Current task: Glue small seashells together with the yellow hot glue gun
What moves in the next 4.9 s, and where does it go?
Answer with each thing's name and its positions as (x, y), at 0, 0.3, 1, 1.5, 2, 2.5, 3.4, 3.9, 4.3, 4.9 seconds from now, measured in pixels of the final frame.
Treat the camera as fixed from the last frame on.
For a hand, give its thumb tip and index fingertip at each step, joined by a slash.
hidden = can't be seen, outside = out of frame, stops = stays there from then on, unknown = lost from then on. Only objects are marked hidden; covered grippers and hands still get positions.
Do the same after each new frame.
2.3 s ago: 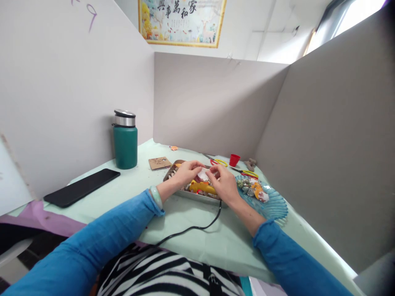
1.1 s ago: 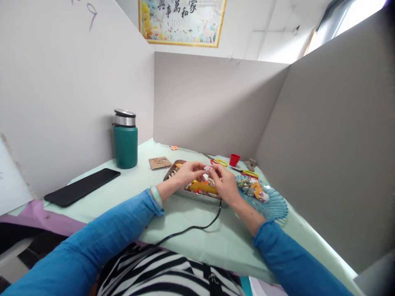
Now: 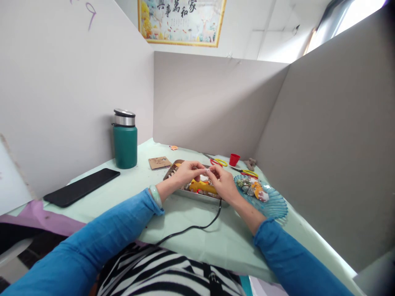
pink and white seashell flower: (206, 173) (205, 173) (205, 173) (205, 173) (205, 174) (205, 174) (206, 174) (206, 174) (205, 174) (216, 169)
left hand: (207, 170)/(206, 173) (206, 169)/(205, 173) (206, 169)/(204, 174) (205, 170)/(204, 173) (204, 167)/(205, 171) (206, 169)/(205, 170) (205, 168)/(203, 171) (205, 169)/(204, 173) (205, 170)/(204, 173) (203, 164)/(204, 165)
right hand: (209, 171)/(208, 174) (209, 171)/(208, 175) (208, 172)/(208, 176) (209, 172)/(208, 175) (209, 172)/(209, 176) (210, 172)/(209, 176) (212, 171)/(210, 175) (212, 170)/(210, 175) (211, 171)/(210, 174) (225, 168)/(224, 171)

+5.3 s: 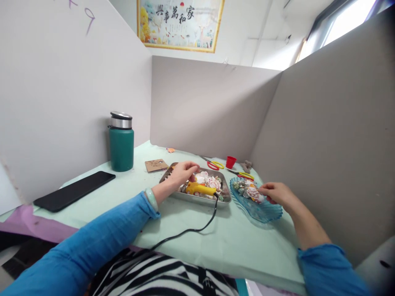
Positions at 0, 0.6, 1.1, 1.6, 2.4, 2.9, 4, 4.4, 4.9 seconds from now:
yellow hot glue gun: (200, 189) (200, 189) (195, 187) (210, 168) (213, 161) (217, 165) (213, 167) stops
pink and white seashell flower: (252, 192) (257, 199) stops
left hand: (198, 168)/(199, 169) (198, 169)/(200, 170) (195, 167)/(193, 169) (187, 171)/(188, 172) (195, 189)/(196, 190) (195, 183)/(196, 183) (200, 194)/(198, 193) (199, 184)/(200, 184) (201, 181)/(199, 177)
right hand: (257, 189)/(259, 192) (261, 192)/(263, 195) (200, 192)/(203, 186) (208, 175)/(209, 169) (210, 176)/(210, 168) (208, 174)/(211, 171) (204, 176)/(206, 172) stops

